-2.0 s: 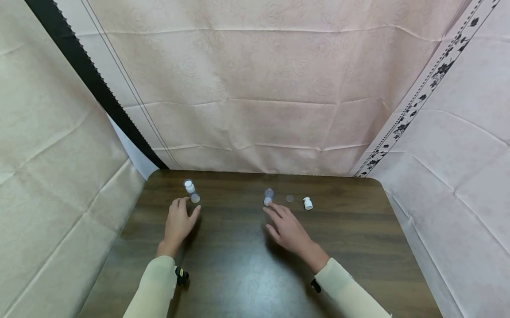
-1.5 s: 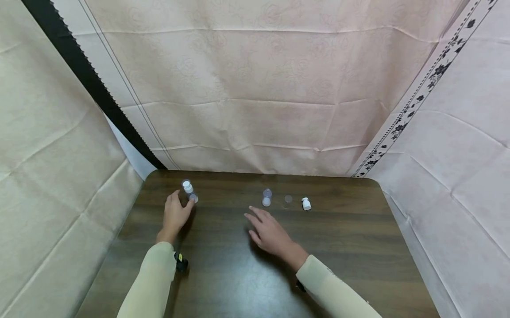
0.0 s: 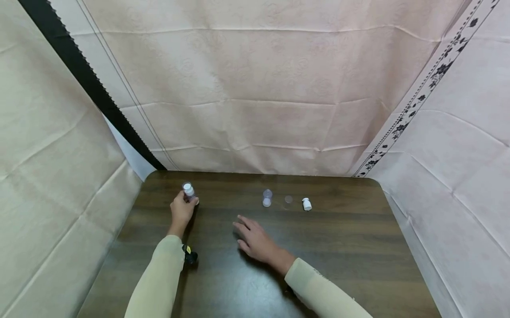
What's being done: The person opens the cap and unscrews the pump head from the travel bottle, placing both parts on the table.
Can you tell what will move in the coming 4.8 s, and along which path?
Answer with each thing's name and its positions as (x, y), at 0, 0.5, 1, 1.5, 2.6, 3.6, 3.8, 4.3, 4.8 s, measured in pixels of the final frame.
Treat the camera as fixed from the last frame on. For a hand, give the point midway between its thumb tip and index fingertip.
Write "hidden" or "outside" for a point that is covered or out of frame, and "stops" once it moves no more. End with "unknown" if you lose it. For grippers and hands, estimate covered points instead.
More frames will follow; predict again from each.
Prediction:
clear plastic travel bottle: (192, 198) (199, 200) (210, 202) (224, 207) (265, 215) (275, 220) (276, 221) (250, 218) (254, 219)
white pump head: (189, 190) (198, 191) (213, 194) (232, 199) (277, 215) (287, 219) (287, 221) (262, 217) (267, 217)
clear plastic cap: (187, 187) (198, 189) (214, 191) (235, 196) (280, 215) (292, 220) (293, 221) (305, 216) (301, 213)
left hand: (191, 195) (200, 197) (212, 200) (229, 203) (263, 215) (274, 219) (273, 220) (251, 219) (255, 218)
right hand: (234, 231) (244, 217) (258, 212) (271, 208) (281, 213) (284, 219) (284, 221) (301, 217) (299, 214)

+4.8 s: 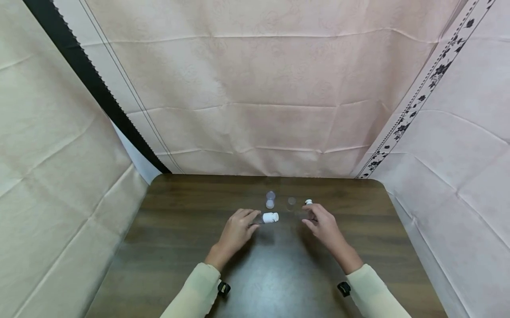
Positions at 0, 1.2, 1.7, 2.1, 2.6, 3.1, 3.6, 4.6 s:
clear plastic travel bottle: (257, 220) (259, 220) (260, 221) (265, 221) (273, 221) (280, 223) stops
white pump head: (270, 217) (272, 216) (273, 217) (277, 219) (285, 220) (294, 222) stops
clear plastic cap: (303, 214) (292, 217) stops
left hand: (258, 219) (261, 218) (262, 219) (265, 219) (272, 219) (280, 221) stops
right hand: (301, 215) (288, 218) (290, 216) (294, 216) (292, 218) stops

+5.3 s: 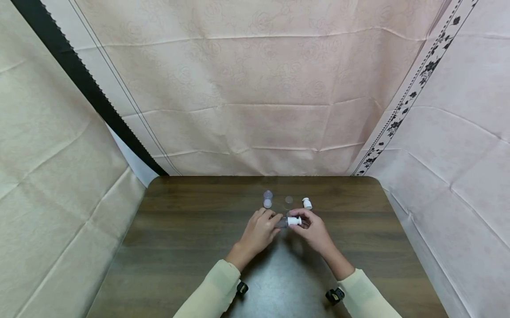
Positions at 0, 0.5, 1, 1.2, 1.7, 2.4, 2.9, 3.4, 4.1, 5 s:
white pump head: (294, 221) (294, 220) (293, 222) (293, 223) (293, 221) (293, 223) (291, 222) (292, 223) (294, 218) (309, 207)
right hand: (288, 219) (290, 219) (289, 223) (288, 223) (292, 218) (290, 223) (291, 216) (288, 220) (289, 218) (307, 206)

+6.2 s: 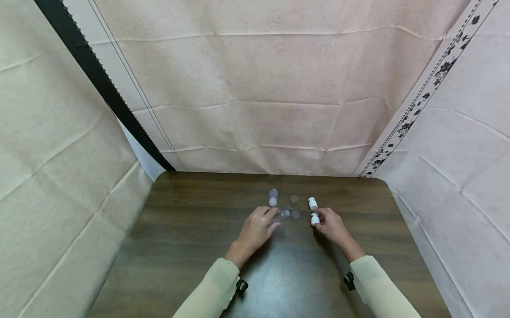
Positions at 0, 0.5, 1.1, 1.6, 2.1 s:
clear plastic travel bottle: (279, 216) (277, 215) (273, 212) stops
left hand: (277, 217) (275, 216) (273, 212) stops

